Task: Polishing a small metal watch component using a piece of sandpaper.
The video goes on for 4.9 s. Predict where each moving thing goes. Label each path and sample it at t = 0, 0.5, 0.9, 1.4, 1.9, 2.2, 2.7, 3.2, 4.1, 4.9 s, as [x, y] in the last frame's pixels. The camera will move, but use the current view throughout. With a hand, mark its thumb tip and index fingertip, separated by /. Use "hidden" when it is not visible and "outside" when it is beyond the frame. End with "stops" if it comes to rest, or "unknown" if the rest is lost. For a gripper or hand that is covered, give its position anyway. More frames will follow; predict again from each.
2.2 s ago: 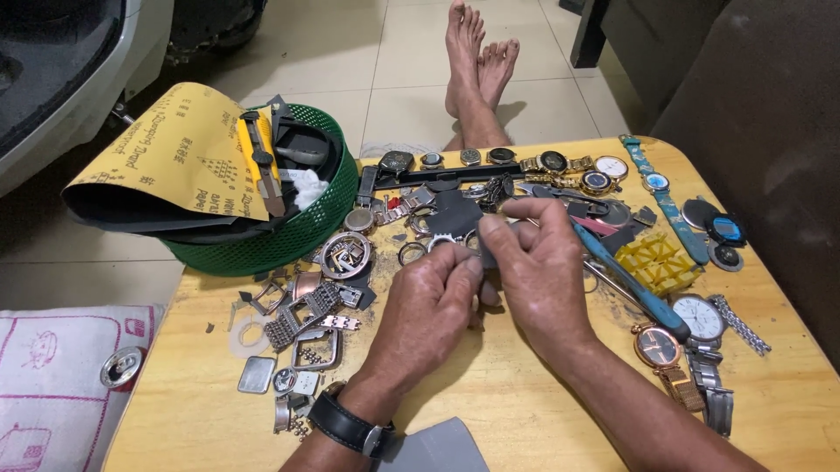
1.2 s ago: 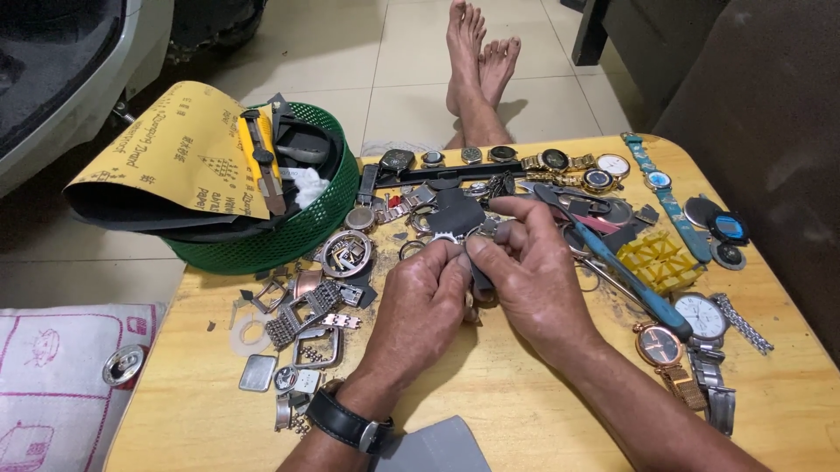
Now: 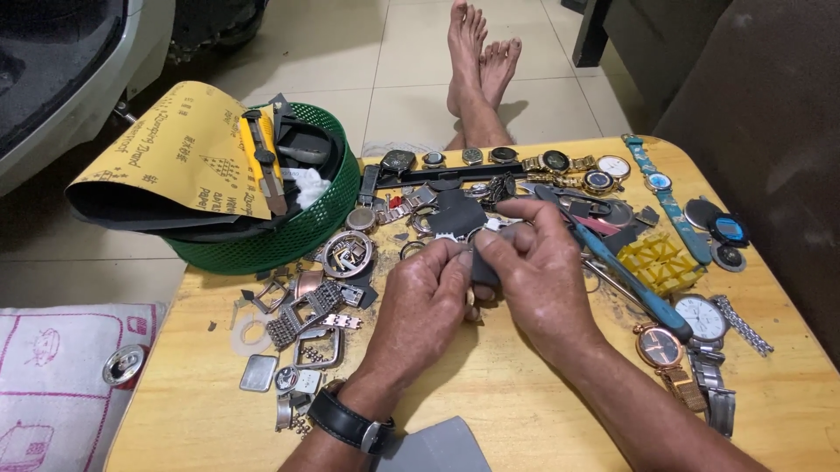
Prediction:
small gray sandpaper piece: [483, 265] [479, 269] [482, 256] [480, 268] [476, 271] [474, 270] [476, 255] [474, 252] [474, 255] [480, 243]

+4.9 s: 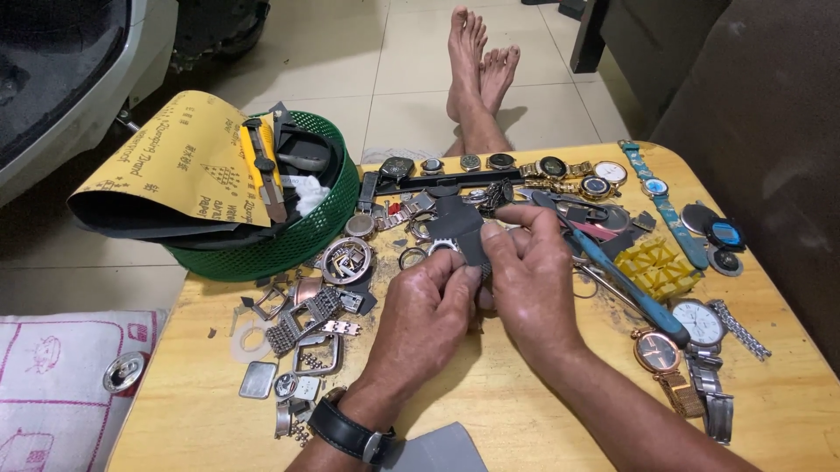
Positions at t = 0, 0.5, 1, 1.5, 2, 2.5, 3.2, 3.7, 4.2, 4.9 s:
small gray sandpaper piece: [476, 248] [479, 245] [487, 248] [481, 248] [483, 256] [472, 267] [482, 240] [478, 260] stops
left hand: [465, 274]/[483, 284] [451, 250]/[481, 277] [471, 280]/[482, 273] [454, 265]/[475, 269] [461, 271]/[479, 277] [457, 270]/[477, 273] [470, 276]/[488, 277] [464, 272]/[482, 278] [460, 281]/[465, 233] [458, 274]/[450, 224]
right hand: [493, 230]/[501, 211] [492, 230]/[489, 216] [485, 242]/[499, 206] [480, 238]/[485, 220] [477, 241]/[492, 212] [469, 248]/[491, 212] [497, 221]/[510, 204] [479, 241]/[500, 206] [473, 239]/[496, 211] [483, 240]/[504, 212]

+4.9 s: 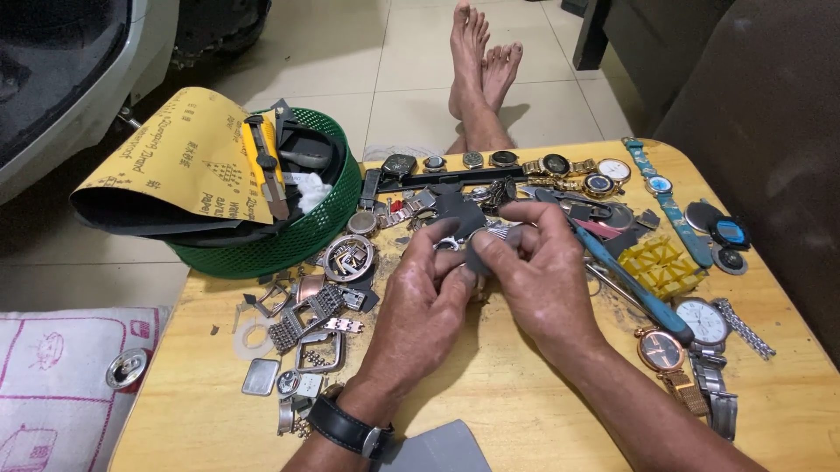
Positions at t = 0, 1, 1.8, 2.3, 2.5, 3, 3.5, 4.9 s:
small gray sandpaper piece: [478, 256] [487, 260] [488, 252] [502, 243] [520, 229] [506, 244] [506, 239] [483, 248]
gold watch case with silver link band: [479, 271] [475, 266] [475, 261] [473, 266] [481, 263] [472, 269] [480, 271] [458, 265]
left hand: [460, 271]/[452, 221] [470, 254]/[485, 266] [471, 265]/[482, 261] [471, 270]/[484, 262] [472, 271]/[485, 264] [477, 274]/[486, 275] [481, 272]/[488, 276] [447, 248]/[470, 261]
right hand: [486, 237]/[507, 209] [485, 230]/[492, 224] [479, 240]/[490, 216] [486, 241]/[502, 213] [506, 221]/[514, 206] [484, 230]/[511, 202] [506, 220]/[521, 208] [486, 241]/[488, 227]

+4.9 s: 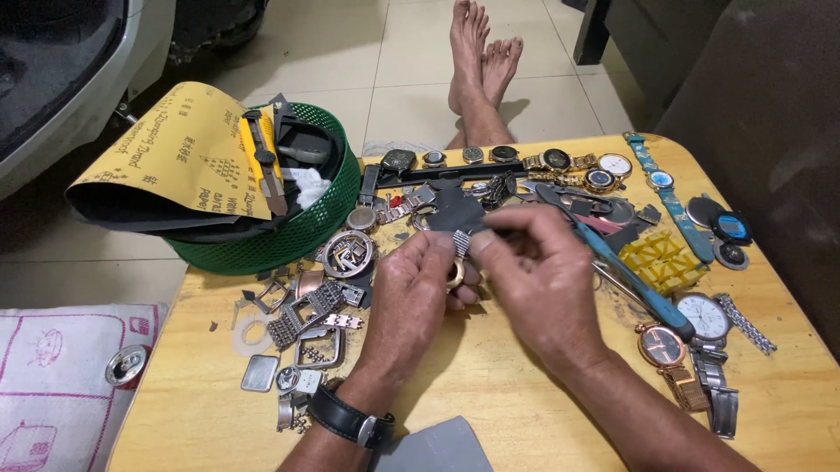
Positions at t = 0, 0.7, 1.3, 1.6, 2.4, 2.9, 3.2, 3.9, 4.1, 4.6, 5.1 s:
small gray sandpaper piece: [483, 244] [483, 237] [506, 240] [487, 243] [495, 235] [495, 252] [502, 251] [500, 251] [508, 245] [503, 249] [489, 267]
gold watch case with silver link band: [458, 261] [461, 263] [470, 260] [468, 259] [478, 259] [471, 260] [476, 259] [471, 268] [477, 270] [476, 267] [474, 260]
left hand: [447, 244]/[470, 258] [453, 239]/[462, 230] [474, 264]/[480, 254] [471, 262]/[480, 256] [473, 260]/[486, 255] [471, 262]/[484, 257] [472, 264]/[483, 260] [488, 268]/[488, 272] [487, 277]/[494, 276] [479, 270]/[486, 276] [463, 256]/[475, 265]
right hand: [485, 237]/[488, 223] [464, 232]/[458, 248] [487, 233]/[514, 205] [491, 229]/[497, 218] [498, 217]/[512, 208] [493, 223]/[513, 206] [497, 224]/[512, 205] [495, 225]/[518, 204] [510, 219]/[525, 208] [502, 223]/[516, 206] [473, 239]/[499, 208]

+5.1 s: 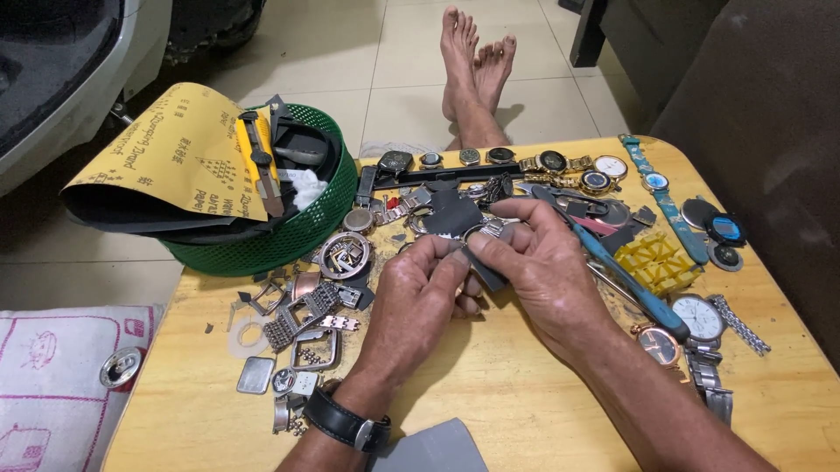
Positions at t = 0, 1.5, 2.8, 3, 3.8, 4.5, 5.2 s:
small gray sandpaper piece: [487, 267] [478, 276] [477, 250] [492, 247] [492, 240] [495, 241] [489, 245]
left hand: [461, 256]/[473, 265] [453, 249]/[473, 262] [463, 267]/[476, 242] [463, 266]/[474, 241] [465, 266]/[472, 241] [464, 264]/[472, 239] [471, 271]/[477, 259]
right hand: [471, 239]/[497, 208] [462, 254]/[483, 217] [482, 237]/[489, 225] [471, 241]/[477, 225] [479, 234]/[493, 216] [486, 228]/[487, 217] [479, 233]/[489, 219]

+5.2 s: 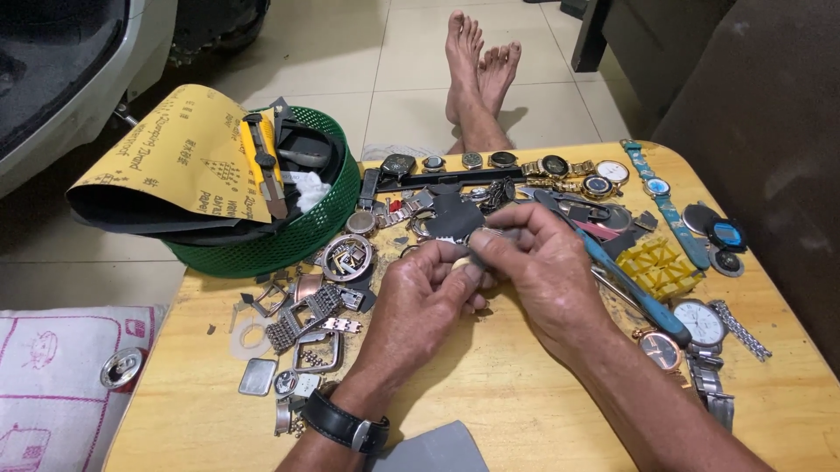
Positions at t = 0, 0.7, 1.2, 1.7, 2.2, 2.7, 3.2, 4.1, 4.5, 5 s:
small gray sandpaper piece: [491, 246] [492, 244] [496, 248] [494, 256] [498, 252] [501, 253] [504, 256] [493, 264] [501, 252] [487, 273]
left hand: [473, 272]/[478, 261] [474, 268]/[481, 255] [469, 266]/[477, 254] [468, 267]/[476, 253] [478, 275]/[485, 267] [478, 273]/[489, 269] [476, 267]/[487, 267] [454, 256]/[478, 262] stops
right hand: [481, 234]/[491, 220] [490, 225]/[504, 213] [490, 230]/[507, 206] [482, 231]/[503, 208] [487, 232]/[500, 213] [493, 228]/[505, 209] [488, 228]/[509, 203] [475, 241]/[497, 206] [497, 222]/[512, 204] [464, 249]/[490, 210]

